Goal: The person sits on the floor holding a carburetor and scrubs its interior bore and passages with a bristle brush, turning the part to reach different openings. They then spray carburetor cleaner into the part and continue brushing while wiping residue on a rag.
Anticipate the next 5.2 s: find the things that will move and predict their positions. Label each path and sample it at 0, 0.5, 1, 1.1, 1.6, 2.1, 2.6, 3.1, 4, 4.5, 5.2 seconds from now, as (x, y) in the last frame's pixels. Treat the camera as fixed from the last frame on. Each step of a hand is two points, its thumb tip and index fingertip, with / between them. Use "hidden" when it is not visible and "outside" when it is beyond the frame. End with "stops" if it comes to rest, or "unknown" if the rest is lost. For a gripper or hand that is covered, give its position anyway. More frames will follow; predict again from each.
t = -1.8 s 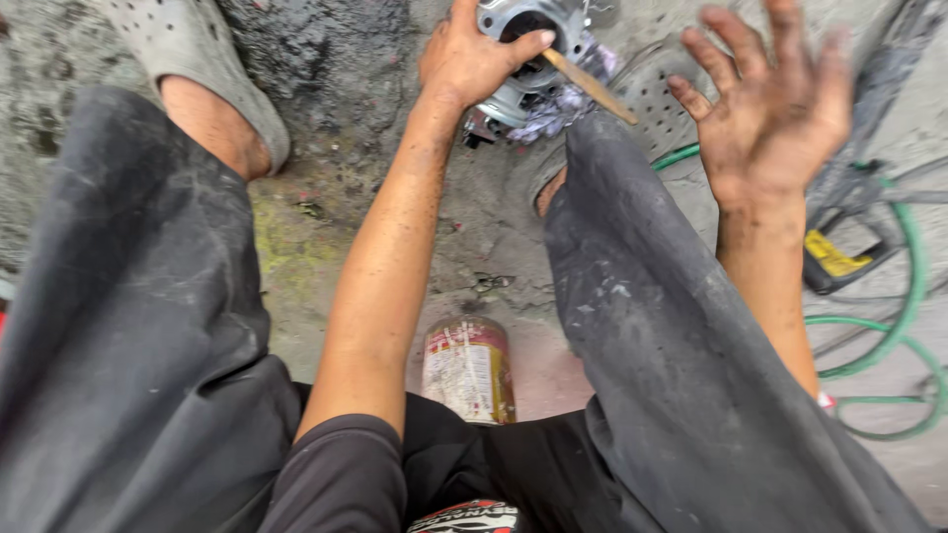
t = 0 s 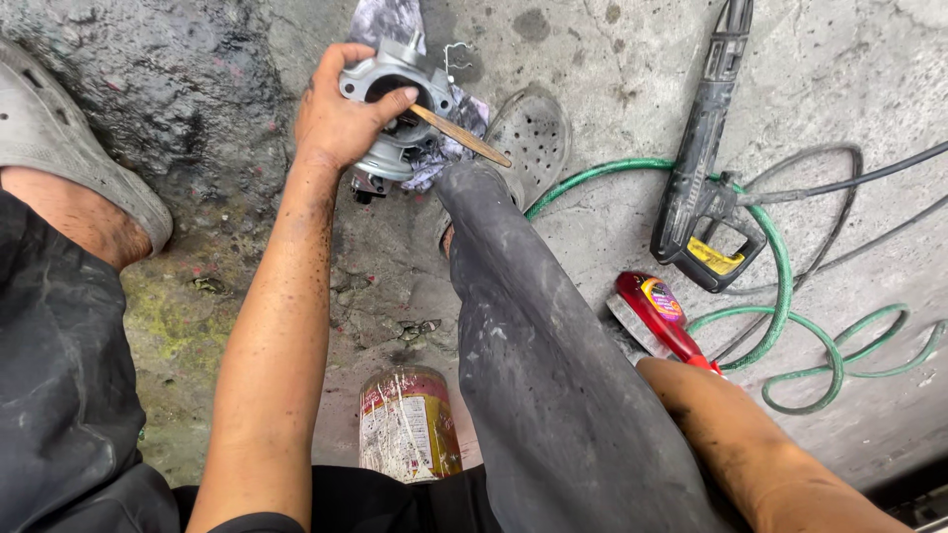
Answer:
wooden-handled bristle brush: (458, 135) (459, 134) (454, 130) (458, 132) (459, 132) (459, 132) (459, 133) (461, 132) (463, 134) (426, 121) (408, 142)
left hand: (411, 99)/(365, 59) (412, 100)/(366, 58) (410, 95)/(365, 56) (412, 95)/(366, 54) (413, 100)/(367, 58) (413, 99)/(367, 58) (413, 100)/(368, 59) (415, 99)/(369, 58) (415, 100)/(371, 60) (408, 91)/(363, 59) (350, 55)/(356, 56)

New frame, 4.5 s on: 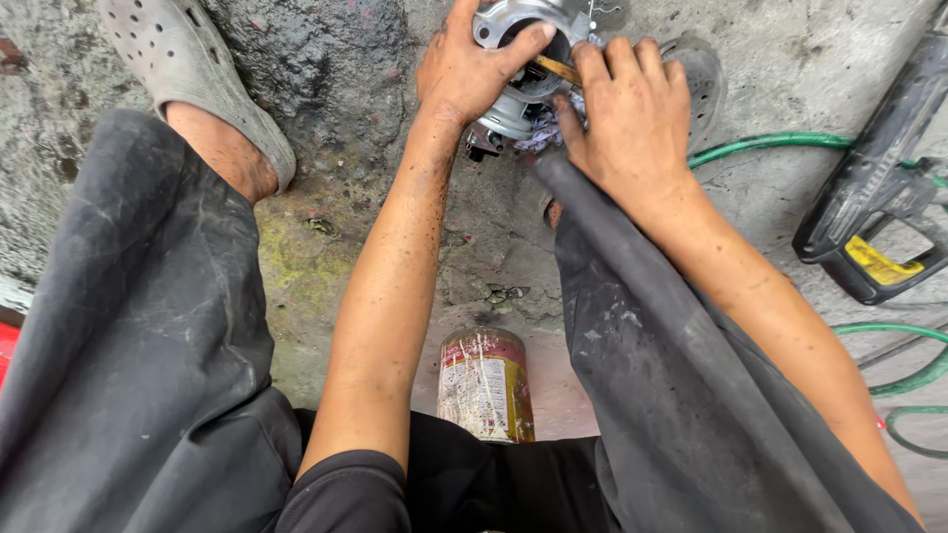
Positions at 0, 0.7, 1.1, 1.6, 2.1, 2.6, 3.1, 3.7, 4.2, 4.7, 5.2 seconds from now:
silver metal carburetor: (527, 62) (528, 58) (527, 61) (529, 68) (529, 70) (522, 80) (482, 50) (505, 53) stops
wooden-handled bristle brush: (563, 71) (538, 94) (534, 88) (522, 82) (523, 73) (530, 77) (531, 67) (532, 54) (522, 56) (514, 83) (521, 87)
left hand: (542, 35)/outside outside outside/(487, 17) (490, 3)/(484, 24) (491, 7)/(484, 29) (487, 20)/(491, 43) (465, 7)/(484, 10) outside outside outside outside/(479, 4)
right hand: (562, 108)/(582, 59) (562, 106)/(546, 86) (561, 102)/(545, 83) (567, 106)/(538, 82) (564, 93)/(542, 72) (574, 90)/(543, 74) (545, 77)/(535, 71) (554, 102)/(523, 46) (562, 90)/(534, 63) (562, 98)/(534, 80) (565, 118)/(535, 86)

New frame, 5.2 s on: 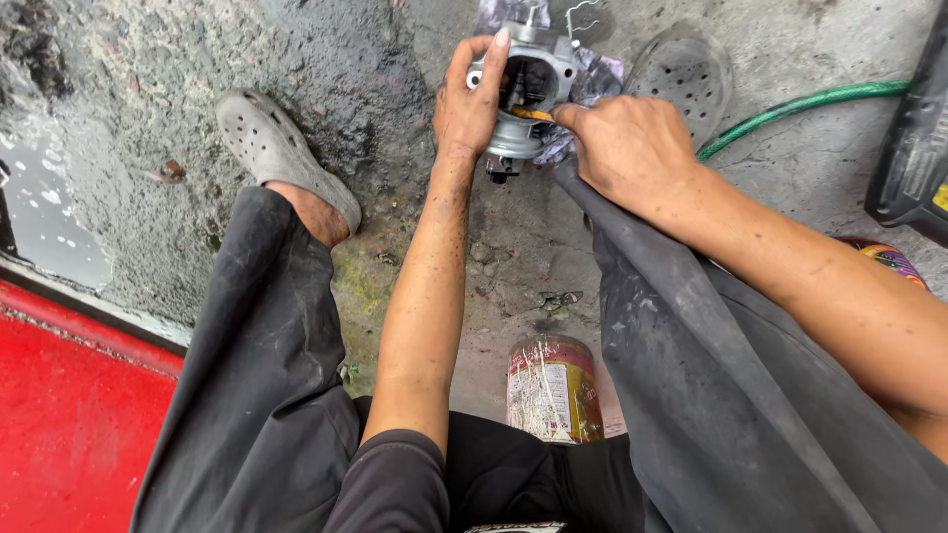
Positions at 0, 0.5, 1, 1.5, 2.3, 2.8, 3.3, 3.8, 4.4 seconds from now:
silver metal carburetor: (524, 92) (511, 86) (491, 83) (489, 84) (509, 37) (521, 48) (524, 43) (527, 36) (531, 48)
wooden-handled bristle brush: (539, 116) hidden hidden hidden (554, 94) (579, 92) (557, 91) (558, 85) (560, 78)
left hand: (501, 44)/(498, 50) (496, 55)/(491, 53) (479, 32)/(470, 47) (478, 41)/(470, 53) (520, 50)/outside (521, 39)/outside (523, 34)/outside (527, 29)/outside (507, 19)/outside
right hand: (586, 134)/(554, 111) (550, 163)/(547, 139) (531, 146)/(530, 130) (525, 137)/(524, 126) (590, 128)/(571, 92) (600, 132)/(584, 87) (562, 130)/(560, 97) (553, 111)/(546, 81) (563, 117)/(546, 86)

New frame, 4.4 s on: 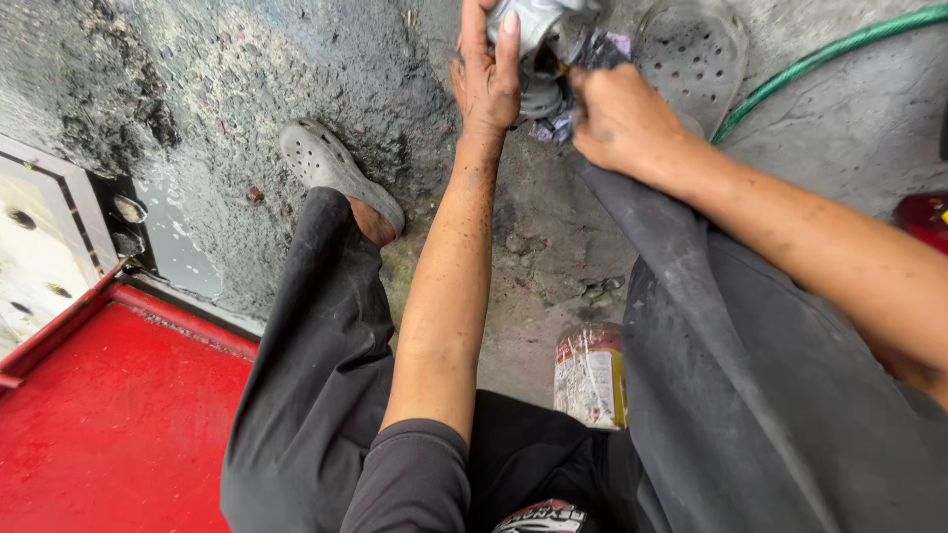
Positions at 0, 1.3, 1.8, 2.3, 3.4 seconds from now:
silver metal carburetor: (541, 41) (544, 35) (548, 30) (551, 26) hidden
wooden-handled bristle brush: (561, 67) (579, 76) (562, 48) (565, 56) (550, 41)
left hand: (512, 19)/outside (541, 5)/outside unknown
right hand: (567, 103)/(551, 76) (593, 113)/(578, 69) (592, 76)/(554, 38) (582, 70)/(559, 38) (581, 79)/(551, 43)

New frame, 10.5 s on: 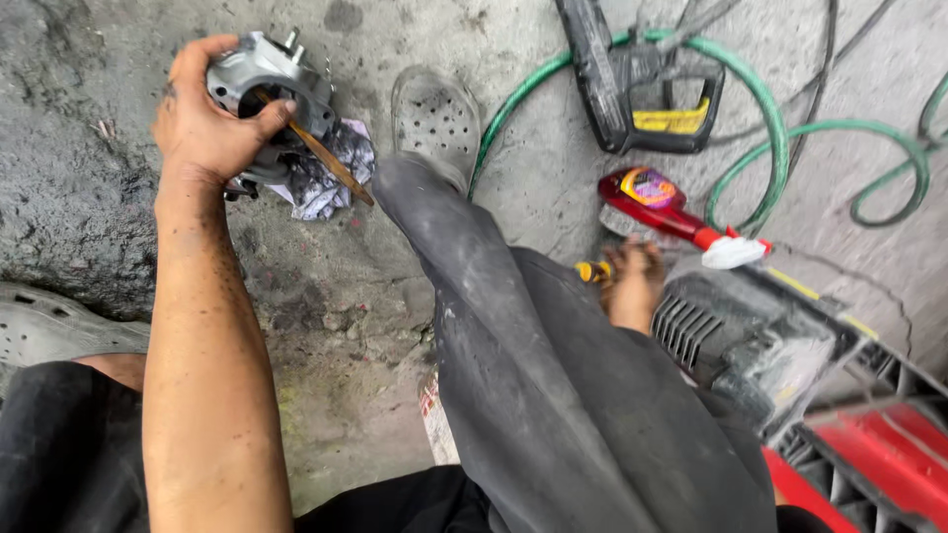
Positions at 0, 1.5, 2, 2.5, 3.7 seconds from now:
silver metal carburetor: (271, 107) (277, 103) hidden hidden (289, 97)
wooden-handled bristle brush: (326, 157) (310, 130) hidden hidden (339, 154)
red spray bottle with white nozzle: (665, 210) (368, 210) (356, 216) (363, 205) (552, 20)
left hand: (288, 112)/(226, 47) (303, 103)/(238, 81) unknown
right hand: (636, 234)/(649, 232) (311, 168)/(322, 156) (283, 171)/(303, 166) (301, 167)/(304, 150) (521, 27)/outside

